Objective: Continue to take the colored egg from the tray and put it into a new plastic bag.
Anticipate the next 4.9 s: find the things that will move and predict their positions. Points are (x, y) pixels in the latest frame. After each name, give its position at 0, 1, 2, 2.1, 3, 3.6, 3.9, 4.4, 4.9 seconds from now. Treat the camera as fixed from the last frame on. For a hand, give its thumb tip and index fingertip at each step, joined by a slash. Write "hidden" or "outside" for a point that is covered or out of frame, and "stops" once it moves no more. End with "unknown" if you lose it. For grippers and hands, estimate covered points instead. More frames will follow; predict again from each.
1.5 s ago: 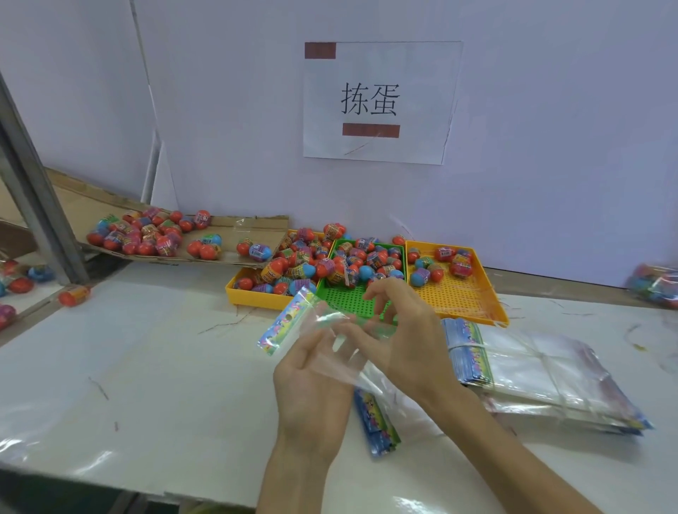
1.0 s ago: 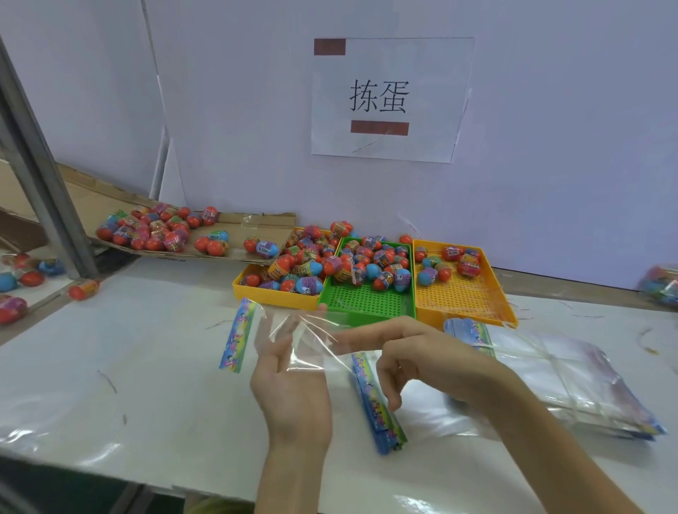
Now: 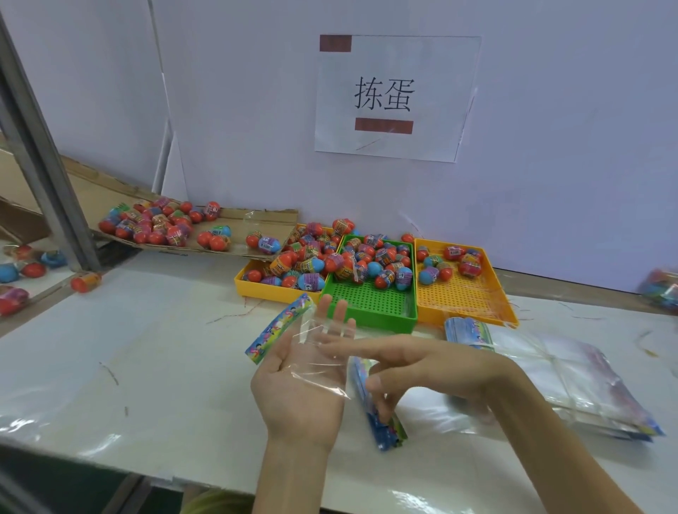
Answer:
clear plastic bag with colorful header: (304, 348) (292, 343) (278, 347) (280, 343) (290, 325) (285, 328) (284, 329) (283, 318) (272, 330)
red egg with blue wrapper: (386, 279) (384, 278) (358, 331) (353, 340) (337, 340) (324, 333) (315, 340) (301, 330) (267, 344)
left hand: (298, 330)/(327, 301) (263, 338)/(273, 315) (255, 334)/(264, 310) (251, 332)/(268, 309) (281, 318)/(297, 278) (273, 327)/(290, 287) (270, 327)/(287, 286) (286, 309)/(309, 279) (299, 311)/(320, 290)
right hand: (365, 382)/(325, 346) (384, 281)/(385, 268) (355, 339)/(339, 321) (350, 349)/(327, 335) (327, 343)/(312, 317) (328, 326)/(339, 320) (317, 345)/(325, 325) (313, 340)/(319, 324) (345, 325)/(316, 312)

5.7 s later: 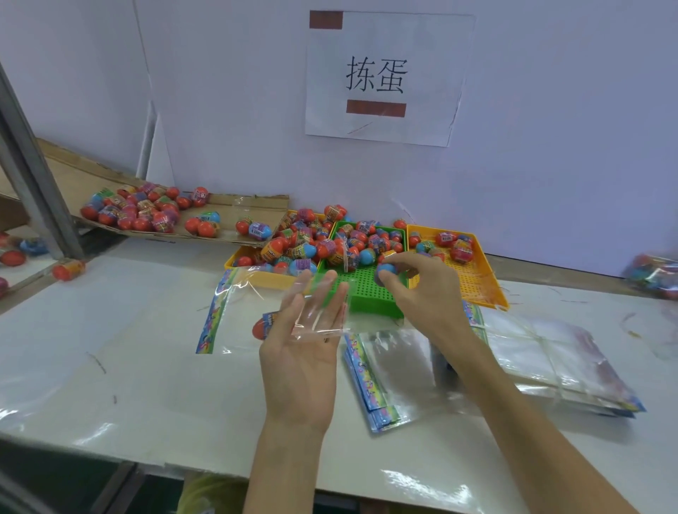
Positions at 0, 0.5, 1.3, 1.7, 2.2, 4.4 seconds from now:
clear plastic bag with colorful header: (271, 311) (260, 315) (266, 323) (261, 320) (262, 319) hidden
red egg with blue wrapper: (266, 326) (256, 330) (238, 335) (237, 331) (236, 330) hidden
blue egg with purple wrapper: (386, 274) (318, 314) (284, 333) (279, 330) (278, 328) hidden
left hand: (303, 297)/(313, 276) (284, 297)/(300, 274) (290, 300)/(312, 278) (291, 299)/(302, 279) (293, 300)/(307, 280) unknown
right hand: (381, 270)/(379, 265) (327, 318)/(325, 301) (320, 332)/(291, 325) (370, 270)/(361, 255) (334, 258)/(346, 231) unknown

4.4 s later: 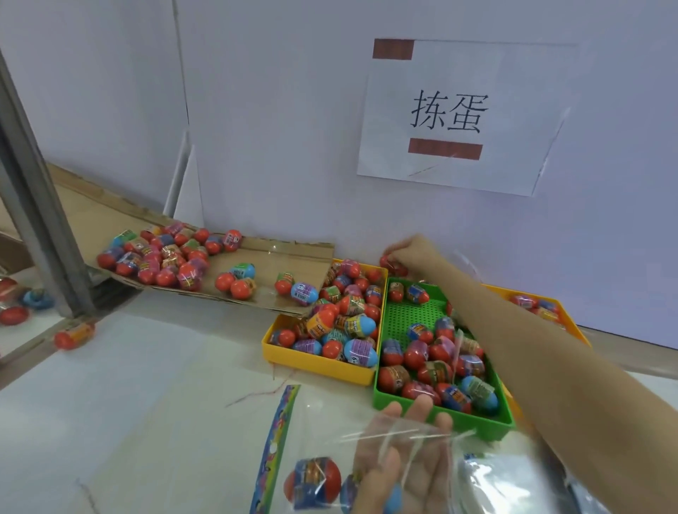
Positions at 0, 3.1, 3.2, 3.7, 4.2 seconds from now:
red egg with orange wrapper: (471, 291) (471, 291) (471, 291) (449, 308) (433, 320)

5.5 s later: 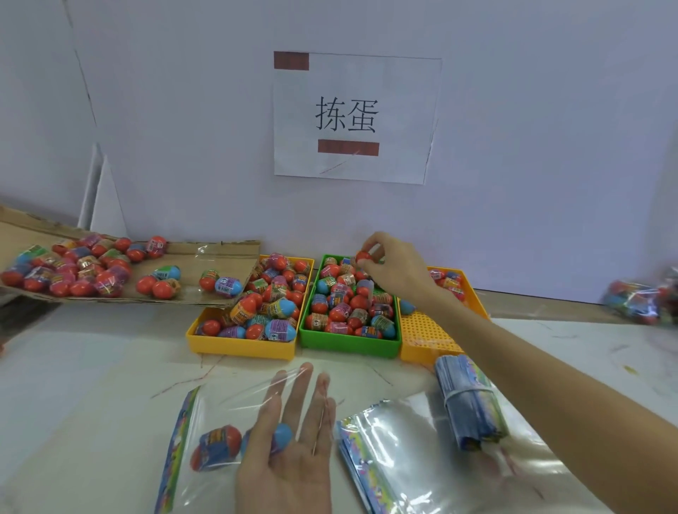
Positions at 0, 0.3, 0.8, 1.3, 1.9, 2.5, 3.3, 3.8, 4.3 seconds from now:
clear plastic bag with colorful header: hidden (251, 428) (259, 426) (304, 410) (277, 422) (278, 424) (268, 428) (239, 441) (289, 400)
red egg with blue wrapper: hidden (222, 442) (229, 441) (274, 424) (247, 440) (245, 441) (237, 453) (212, 473) (286, 429)
blue egg with purple wrapper: hidden (272, 430) (281, 428) (325, 427) (297, 429) (297, 430) (295, 425) (262, 428) (300, 380)
red egg with orange wrapper: hidden (343, 325) (325, 392) (315, 391) (279, 400) (277, 401) (248, 412) (207, 431) hidden
red egg with purple-blue barcode wrapper: hidden hidden hidden hidden hidden (364, 319) (283, 390) (236, 407) hidden

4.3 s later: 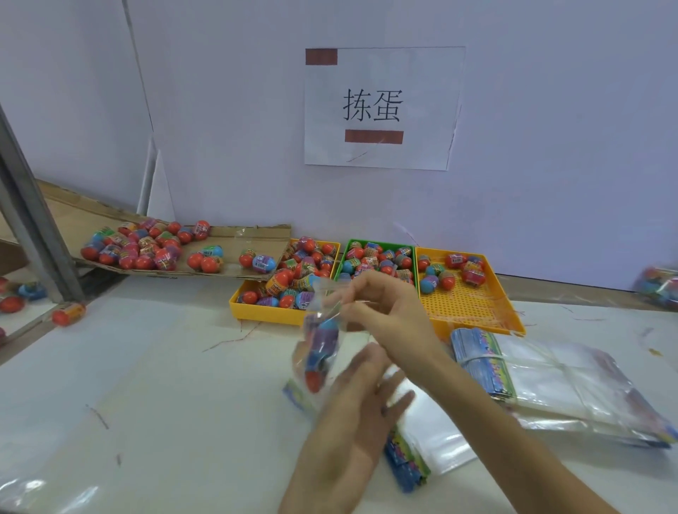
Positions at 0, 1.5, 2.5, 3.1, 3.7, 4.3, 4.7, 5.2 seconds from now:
clear plastic bag with colorful header: (317, 350) (335, 365) (365, 386) (373, 393) (375, 393) (362, 382) stops
red egg with blue wrapper: (315, 372) (356, 379) (376, 404) (387, 413) (385, 409) (376, 405) (380, 394) (377, 396)
blue egg with purple wrapper: (326, 334) (346, 346) hidden hidden hidden (373, 366) (370, 359) (366, 361)
red egg with orange wrapper: hidden (326, 390) hidden hidden hidden (347, 409) stops
red egg with purple-blue barcode wrapper: hidden (321, 359) (355, 374) (370, 380) (371, 383) (346, 377) stops
left hand: (388, 348)/(400, 332) (278, 329)/(302, 321) (333, 333)/(343, 314) (350, 334)/(367, 324) (355, 329)/(370, 327) (305, 329)/(321, 325) (299, 336)/(316, 330) (297, 338)/(313, 331)
right hand: (340, 311)/(343, 308) (343, 306)/(340, 317) (329, 319)/(323, 313) (348, 312)/(345, 315) (359, 302)/(356, 305) (397, 242)/(402, 245) (495, 259)/(494, 270) (515, 256)/(484, 207)

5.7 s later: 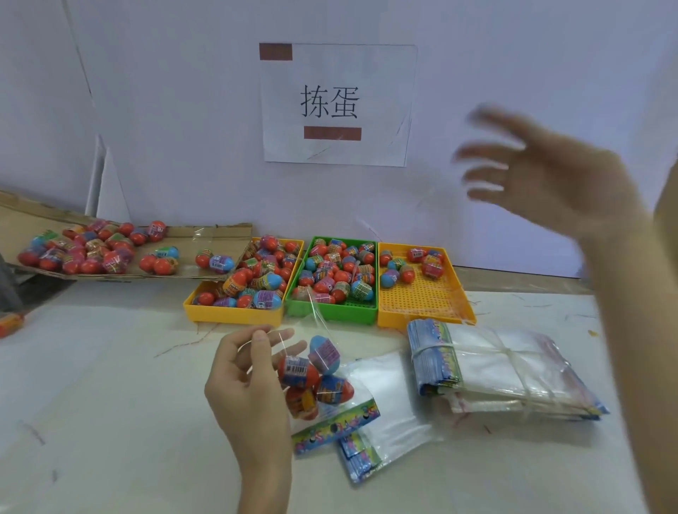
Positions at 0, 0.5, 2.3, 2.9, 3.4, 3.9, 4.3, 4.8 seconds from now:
clear plastic bag with colorful header: (316, 378) (315, 382) (313, 380) (310, 381) (312, 380) (315, 363) (322, 352) (316, 353)
red egg with blue wrapper: (334, 390) (334, 393) (332, 390) (328, 394) (331, 395) (332, 370) (340, 359) (333, 361)
blue egg with purple wrapper: (324, 355) (326, 357) (323, 357) (321, 358) (324, 359) (325, 338) (330, 328) (328, 328)
red egg with orange wrapper: (302, 402) (302, 404) (300, 404) (295, 405) (299, 406) (305, 383) (310, 370) (303, 373)
red egg with purple-blue barcode wrapper: (299, 372) (299, 373) (299, 374) (295, 374) (298, 374) (303, 354) (304, 341) (302, 341)
left hand: (252, 332)/(270, 328) (256, 333)/(272, 328) (260, 326)/(270, 327) (249, 332)/(266, 328) (252, 333)/(269, 328) (269, 321)/(264, 312) (280, 327)/(273, 316) (266, 332)/(266, 333)
right hand: (485, 159)/(447, 141) (424, 225)/(405, 238) (292, 309)/(302, 319) (357, 284)/(357, 265) (405, 262)/(396, 261) (331, 310)/(327, 315) (339, 299)/(335, 305) (337, 304)/(338, 310)

